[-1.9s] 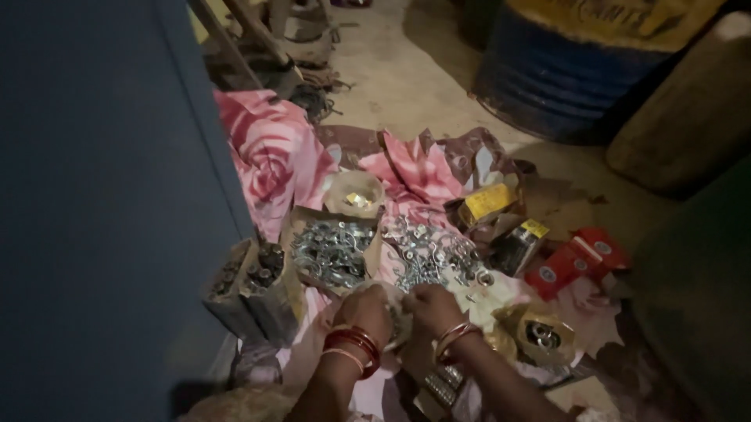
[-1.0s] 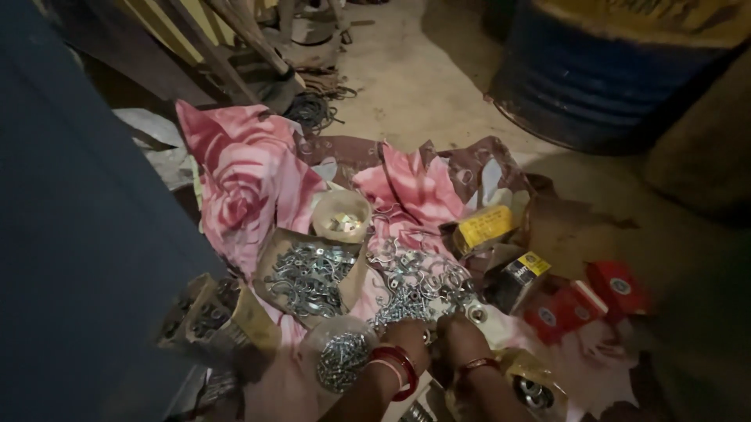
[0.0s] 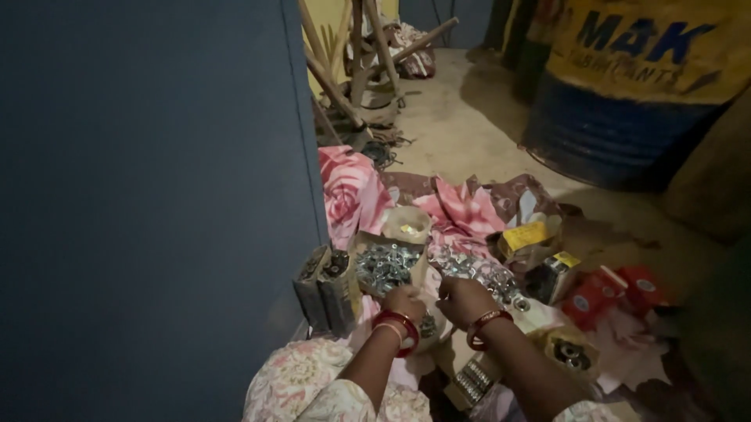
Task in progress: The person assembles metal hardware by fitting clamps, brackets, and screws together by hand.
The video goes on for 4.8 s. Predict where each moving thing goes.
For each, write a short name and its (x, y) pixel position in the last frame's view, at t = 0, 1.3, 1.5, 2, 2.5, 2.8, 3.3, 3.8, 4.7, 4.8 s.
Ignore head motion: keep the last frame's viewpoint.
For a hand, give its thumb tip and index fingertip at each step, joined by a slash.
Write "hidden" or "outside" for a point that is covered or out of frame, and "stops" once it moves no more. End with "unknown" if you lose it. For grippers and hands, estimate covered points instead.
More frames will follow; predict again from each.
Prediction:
small steel bearing ring: hidden hidden hidden (480, 305) (487, 367) (482, 378) (484, 384) hidden hidden hidden
left hand: (421, 299)/(419, 292) (466, 321)/(464, 322) (465, 317)/(464, 317) (471, 301)/(477, 296) (467, 370)/(475, 365) (467, 379)/(486, 366) (468, 384)/(476, 378) (490, 351)/(492, 334) (473, 301)/(474, 294) (452, 303)/(452, 296)
right hand: (441, 304)/(445, 297) (476, 318)/(478, 315) (474, 312)/(478, 313) (489, 316)/(491, 314) (490, 361)/(488, 353) (496, 379)/(488, 372) (494, 388)/(492, 375) (519, 327)/(517, 326) (478, 299)/(483, 297) (458, 300)/(462, 299)

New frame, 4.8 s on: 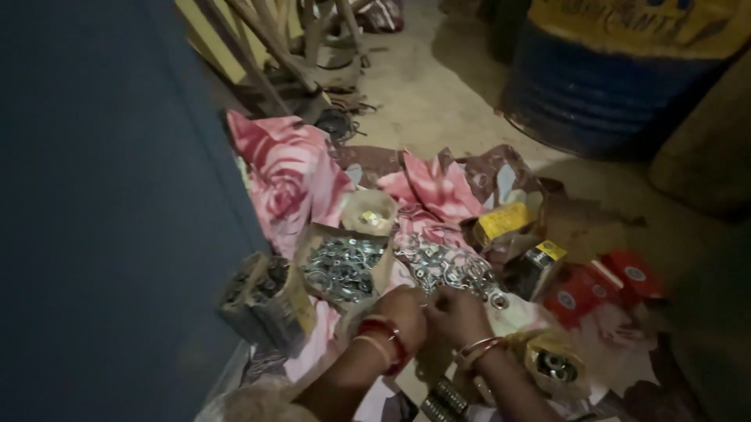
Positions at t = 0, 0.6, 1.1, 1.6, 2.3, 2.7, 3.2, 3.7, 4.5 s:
left hand: (419, 316)/(420, 306) (378, 351)/(375, 341) (400, 297)/(403, 289) (397, 292)/(402, 272) (383, 318)/(383, 314) (394, 281)/(398, 284) (408, 285)/(414, 281) (404, 265)/(408, 264) (397, 258)/(403, 250)
right hand: (428, 308)/(432, 305) (395, 354)/(394, 353) (419, 292)/(419, 287) (411, 278)/(412, 277) (387, 326)/(389, 310) (423, 291)/(423, 290) (421, 284)/(428, 278) (420, 272)/(418, 264) (414, 280)/(419, 275)

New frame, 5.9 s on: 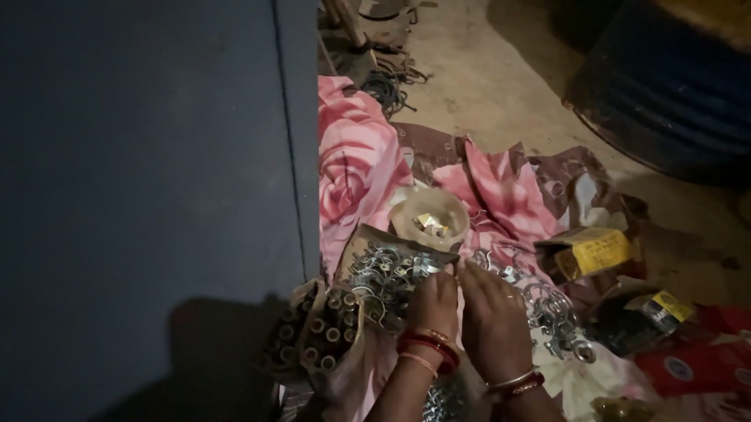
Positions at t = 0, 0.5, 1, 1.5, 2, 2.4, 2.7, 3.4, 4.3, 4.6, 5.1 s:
handful of small silver screws: hidden hidden hidden hidden hidden hidden hidden (502, 345) (508, 375) (465, 398) hidden
left hand: (448, 271)/(450, 290) (398, 251)/(385, 252) (477, 278)/(472, 270) (515, 340)/(514, 321) (502, 330)/(512, 306) (432, 280)/(433, 252) (423, 294)/(416, 258) (525, 390)/(522, 388) (469, 363)/(470, 358) (447, 393)/(439, 387) (534, 418)/(528, 409)
right hand: (473, 298)/(465, 264) (403, 260)/(405, 253) (460, 294)/(461, 283) (518, 330)/(522, 325) (513, 322)/(513, 316) (445, 279)/(443, 268) (427, 281)/(424, 276) (525, 377)/(521, 366) (493, 370)/(497, 363) (477, 409)/(466, 394) (527, 393)/(524, 386)

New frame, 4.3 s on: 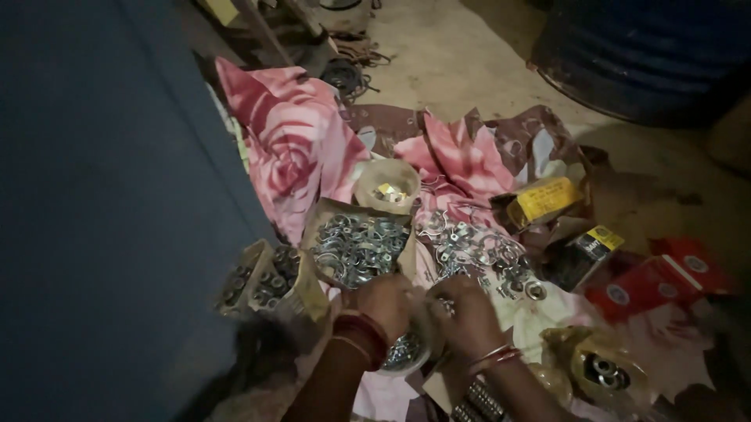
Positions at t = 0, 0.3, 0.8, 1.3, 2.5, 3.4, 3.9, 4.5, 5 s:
handful of small silver screws: (445, 307) (404, 328) hidden hidden hidden hidden hidden hidden hidden
left hand: (409, 301)/(412, 297) (391, 327)/(388, 325) (474, 342)/(472, 336) (460, 332)/(466, 319) (472, 316)/(470, 296) (388, 349)/(399, 328) (431, 329)/(434, 324) (446, 320)/(447, 311) (404, 345)/(396, 336)
right hand: (430, 303)/(434, 298) (413, 334)/(405, 324) (478, 327)/(477, 322) (463, 306)/(466, 303) (481, 289)/(475, 298) (453, 319)/(449, 314) (459, 322)/(462, 319) (451, 297)/(448, 287) (403, 332)/(401, 324)

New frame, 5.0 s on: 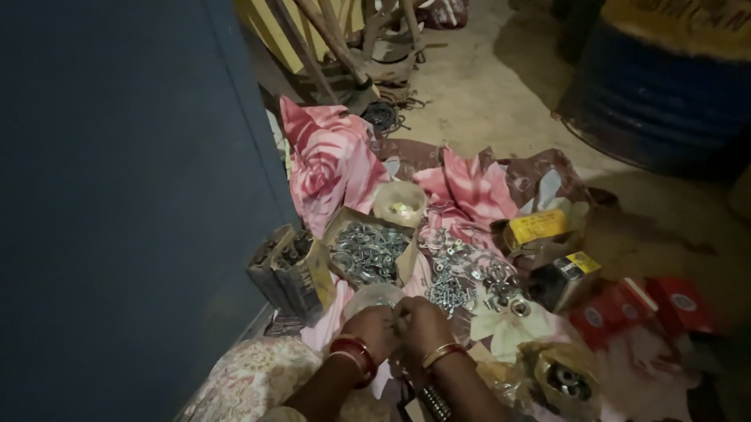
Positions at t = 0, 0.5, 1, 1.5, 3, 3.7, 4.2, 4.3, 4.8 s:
left hand: (398, 330)/(393, 323) (442, 323)/(445, 313) (452, 331)/(443, 326) (450, 316)/(448, 312) (491, 318)/(494, 305) (399, 326)/(395, 322) (438, 313)/(444, 310) (452, 319)/(459, 313) (460, 324)/(469, 311)
right hand: (399, 321)/(399, 315) (455, 303)/(456, 305) (453, 319)/(457, 315) (450, 308)/(457, 311) (500, 307)/(500, 305) (400, 319)/(402, 322) (472, 317)/(473, 314) (482, 319)/(487, 318) (480, 317)/(481, 311)

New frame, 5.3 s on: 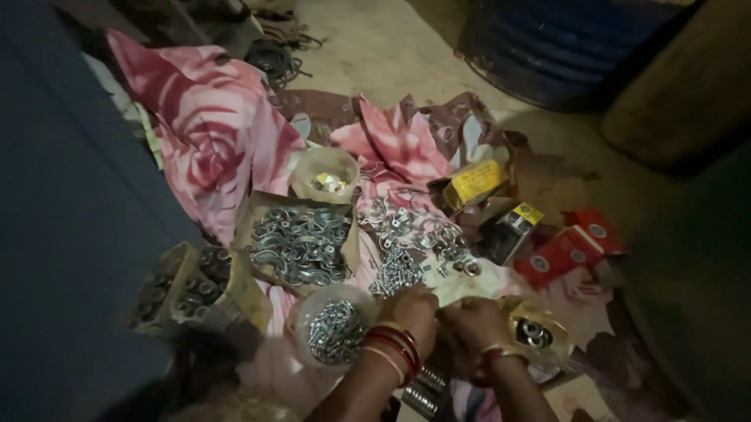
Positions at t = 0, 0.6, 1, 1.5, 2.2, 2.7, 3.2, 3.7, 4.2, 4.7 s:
left hand: (425, 319)/(431, 310) (423, 358)/(425, 335) (425, 326)/(432, 315) (426, 317)/(427, 306) (339, 304)/(332, 303) (395, 281)/(401, 272) (395, 289)/(401, 286) (347, 298)/(352, 293) (369, 306)/(366, 300) (456, 281)/(460, 267)
right hand: (444, 309)/(448, 318) (440, 336)/(447, 348) (447, 305)/(448, 303) (431, 290)/(433, 284) (355, 326)/(351, 296) (414, 283)/(414, 277) (408, 289)/(406, 284) (379, 308)/(379, 303) (369, 314)/(368, 302) (469, 271)/(468, 265)

